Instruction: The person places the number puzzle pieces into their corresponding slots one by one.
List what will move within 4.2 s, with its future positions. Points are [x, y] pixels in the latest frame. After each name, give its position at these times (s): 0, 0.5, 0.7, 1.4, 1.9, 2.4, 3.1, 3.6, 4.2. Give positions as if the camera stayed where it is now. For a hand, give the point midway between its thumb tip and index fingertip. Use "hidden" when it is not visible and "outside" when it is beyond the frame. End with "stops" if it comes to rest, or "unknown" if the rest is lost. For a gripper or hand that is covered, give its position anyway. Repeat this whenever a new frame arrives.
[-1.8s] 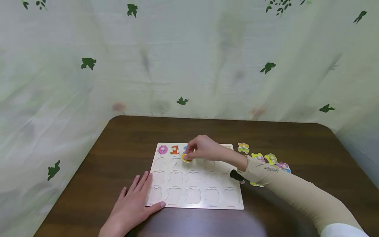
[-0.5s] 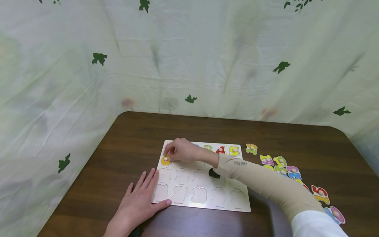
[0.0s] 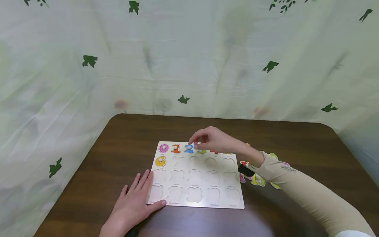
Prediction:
pink number 7 puzzle piece: [243, 178] [243, 178] [243, 178] [245, 176] [234, 166] [196, 161] [177, 161] stops
right hand: [187, 147] [237, 153] [248, 162] [241, 176] [231, 167] [192, 161] [174, 160] [199, 153] [255, 158]

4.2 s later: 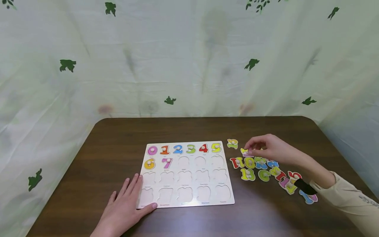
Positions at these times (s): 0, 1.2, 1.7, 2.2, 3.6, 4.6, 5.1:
yellow number 8 puzzle piece: [249, 163] [198, 160] [183, 162] stops
green number 9 puzzle piece: [264, 175] hidden hidden hidden [259, 171] [200, 160] [200, 161]
right hand: [240, 154] [195, 161] [178, 163] [179, 163] [252, 172] [194, 162] [196, 162]

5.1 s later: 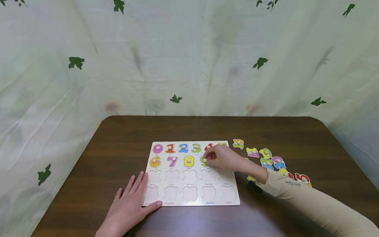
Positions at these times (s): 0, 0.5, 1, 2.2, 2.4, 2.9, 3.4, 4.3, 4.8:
blue and pink number 10 puzzle piece: [317, 198] [317, 198] [317, 198] [317, 198] [317, 198] [310, 191] [242, 164] [223, 161] [223, 161]
right hand: [201, 162] [233, 151] [272, 157] [301, 183] [308, 192] [302, 190] [238, 166] [238, 145] [261, 153]

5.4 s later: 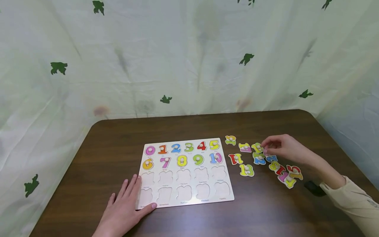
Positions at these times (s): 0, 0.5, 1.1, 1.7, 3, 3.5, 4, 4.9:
yellow and red number 11 puzzle piece: [236, 159] [236, 159] [236, 159] [236, 159] [236, 158] [236, 161] [235, 157] [163, 175]
right hand: [257, 150] [281, 173] [282, 178] [291, 169] [232, 160] [230, 160] [229, 159] [158, 177]

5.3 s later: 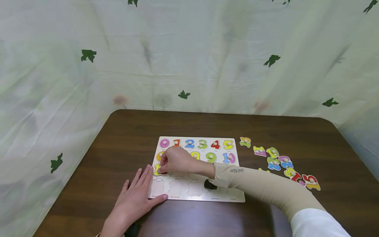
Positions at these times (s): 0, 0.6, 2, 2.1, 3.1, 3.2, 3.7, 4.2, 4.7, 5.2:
green and blue number 12 puzzle piece: [274, 164] [274, 164] [274, 164] [274, 164] [273, 164] [272, 164] [236, 160] [184, 170] [178, 171] [179, 170]
right hand: [155, 170] [156, 171] [274, 167] [282, 171] [269, 164] [268, 164] [232, 160] [181, 169] [173, 168] [214, 150]

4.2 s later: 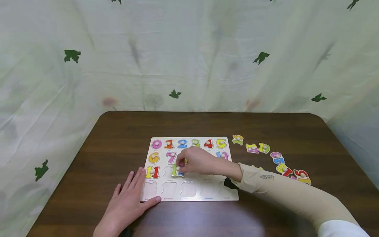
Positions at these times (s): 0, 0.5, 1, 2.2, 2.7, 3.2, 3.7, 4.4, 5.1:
yellow and green number 13 puzzle piece: [258, 172] [258, 172] [258, 172] [258, 173] [254, 171] [207, 169] [189, 172] stops
right hand: [174, 170] [166, 170] [206, 150] [256, 172] [249, 171] [203, 169] [184, 172] [227, 160] [286, 165]

